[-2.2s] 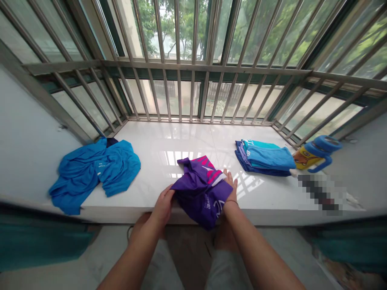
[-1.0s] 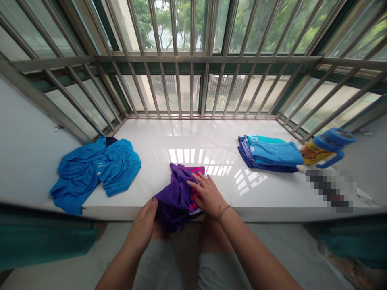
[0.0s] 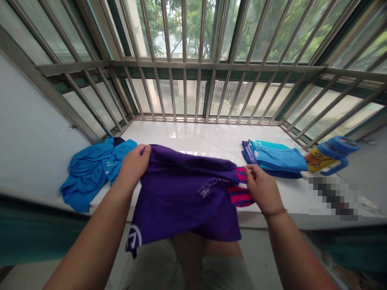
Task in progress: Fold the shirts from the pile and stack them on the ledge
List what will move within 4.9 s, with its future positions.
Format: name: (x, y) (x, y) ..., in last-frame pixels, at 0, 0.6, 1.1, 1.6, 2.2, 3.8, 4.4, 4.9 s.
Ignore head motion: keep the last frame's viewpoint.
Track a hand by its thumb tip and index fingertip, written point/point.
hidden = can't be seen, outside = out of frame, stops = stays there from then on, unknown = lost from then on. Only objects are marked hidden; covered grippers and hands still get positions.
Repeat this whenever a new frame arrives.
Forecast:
purple T-shirt with pink striped sleeve: (189, 193) (192, 182) (197, 190) (196, 178) (195, 185) (187, 211) (190, 206) (192, 207)
left hand: (149, 149)/(150, 153) (172, 197)/(174, 199) unknown
right hand: (245, 171)/(244, 173) (237, 196)/(237, 196) (284, 179)/(274, 175) (258, 125)/(250, 130) (233, 205)/(239, 198) unknown

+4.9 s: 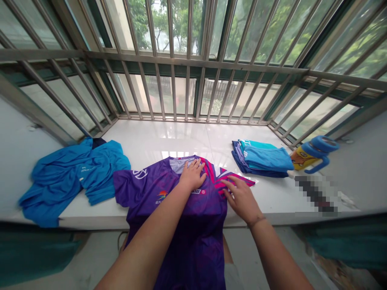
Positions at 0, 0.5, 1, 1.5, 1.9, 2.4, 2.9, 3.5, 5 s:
right hand: (227, 188)/(224, 183) (254, 198)/(259, 211) (229, 197)/(226, 195) (248, 188)/(253, 195) (237, 183)/(236, 181) (207, 228)/(207, 224) (224, 196)/(225, 196) (198, 178)/(199, 167) (197, 178)/(199, 167)

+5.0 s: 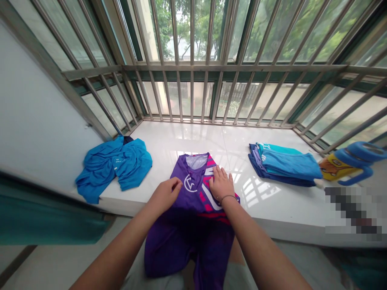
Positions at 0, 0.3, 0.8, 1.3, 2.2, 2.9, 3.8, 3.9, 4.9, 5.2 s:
purple T-shirt with pink striped sleeve: (192, 209) (193, 205) (197, 195) (198, 188) (208, 185) (204, 185) (201, 184) (203, 185) (207, 186) (206, 202)
left hand: (182, 184)/(183, 187) (181, 160)/(179, 160) (184, 154)/(184, 154) (186, 146)/(186, 146) (187, 147)/(187, 146) (171, 164)/(175, 162) (168, 162)/(171, 160) (169, 162)/(171, 160) (171, 211)/(173, 212) (156, 221)/(158, 227)
right hand: (212, 177)/(214, 168) (212, 178)/(214, 167) (211, 177)/(213, 166) (213, 165)/(216, 158) (208, 154)/(214, 156) (202, 163)/(203, 167) (199, 177)/(199, 174) (214, 181)/(214, 183) (240, 225)/(239, 220) (261, 235)/(259, 234)

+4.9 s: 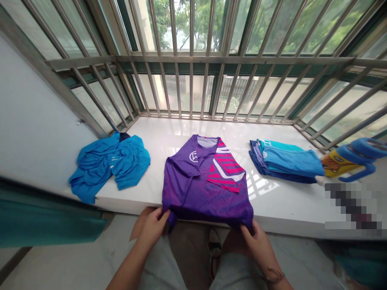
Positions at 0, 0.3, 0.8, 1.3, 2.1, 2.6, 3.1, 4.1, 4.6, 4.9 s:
purple T-shirt with pink striped sleeve: (207, 184) (206, 201) (202, 196) (205, 185) (203, 184) (203, 189) (204, 192) (204, 192) (205, 186) (207, 169)
left hand: (170, 210)/(173, 211) (155, 222)/(157, 227) (145, 217)/(140, 224) (192, 141)/(189, 142) (183, 157)/(183, 158) (179, 169)/(181, 171) (177, 161)/(173, 160) (179, 157)/(177, 156) (181, 147)/(178, 146) (178, 139)/(177, 139)
right hand: (241, 223)/(240, 218) (263, 234)/(260, 233) (255, 248)/(259, 251) (223, 146)/(224, 148) (231, 162)/(230, 163) (235, 175)/(233, 176) (233, 167)/(237, 168) (234, 168)/(236, 168) (236, 151)/(237, 152) (245, 141)/(245, 143)

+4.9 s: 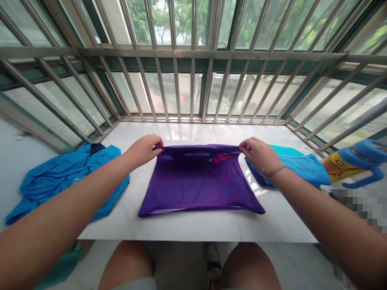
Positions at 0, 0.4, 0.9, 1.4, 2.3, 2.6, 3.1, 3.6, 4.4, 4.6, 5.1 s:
purple T-shirt with pink striped sleeve: (200, 180) (199, 189) (199, 191) (196, 210) (196, 210) (198, 211) (197, 210) (195, 199) (195, 201) (195, 201) (206, 199)
left hand: (162, 150)/(160, 149) (157, 196)/(158, 199) (153, 222)/(157, 207) (144, 237)/(145, 223) (145, 200)/(139, 205) (142, 217)/(142, 210) (127, 247)/(144, 238) (147, 189)/(145, 192) (144, 210)/(144, 205) (145, 210)/(143, 207) (164, 206)/(168, 191)
right hand: (241, 148)/(241, 149) (247, 194)/(244, 195) (249, 216)/(248, 204) (259, 237)/(256, 226) (250, 198)/(252, 207) (254, 213)/(254, 210) (266, 244)/(251, 234) (247, 190)/(250, 197) (252, 200)/(257, 207) (248, 201)/(254, 208) (252, 179)/(257, 181)

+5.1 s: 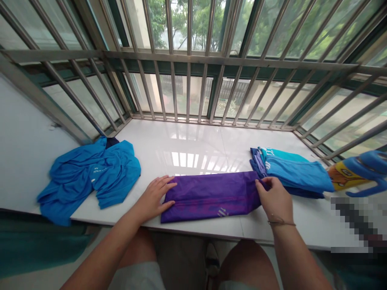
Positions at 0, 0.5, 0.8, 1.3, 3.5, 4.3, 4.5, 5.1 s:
purple T-shirt with pink striped sleeve: (212, 196) (192, 192) (191, 193) (188, 191) (298, 161) stops
blue T-shirt with white print: (117, 172) (117, 172) (117, 172) (117, 172) (117, 172) (117, 171) (124, 168) (151, 198)
left hand: (172, 200)/(176, 186) (166, 189)/(172, 182) (157, 183)/(164, 177) (154, 179)/(160, 178) (162, 180)/(164, 177) (143, 174)/(143, 169) (150, 174)/(153, 171) (216, 246)/(220, 246)
right hand: (256, 181)/(261, 183) (165, 194)/(163, 192) (169, 191)/(165, 193) (154, 211)/(153, 203) unknown

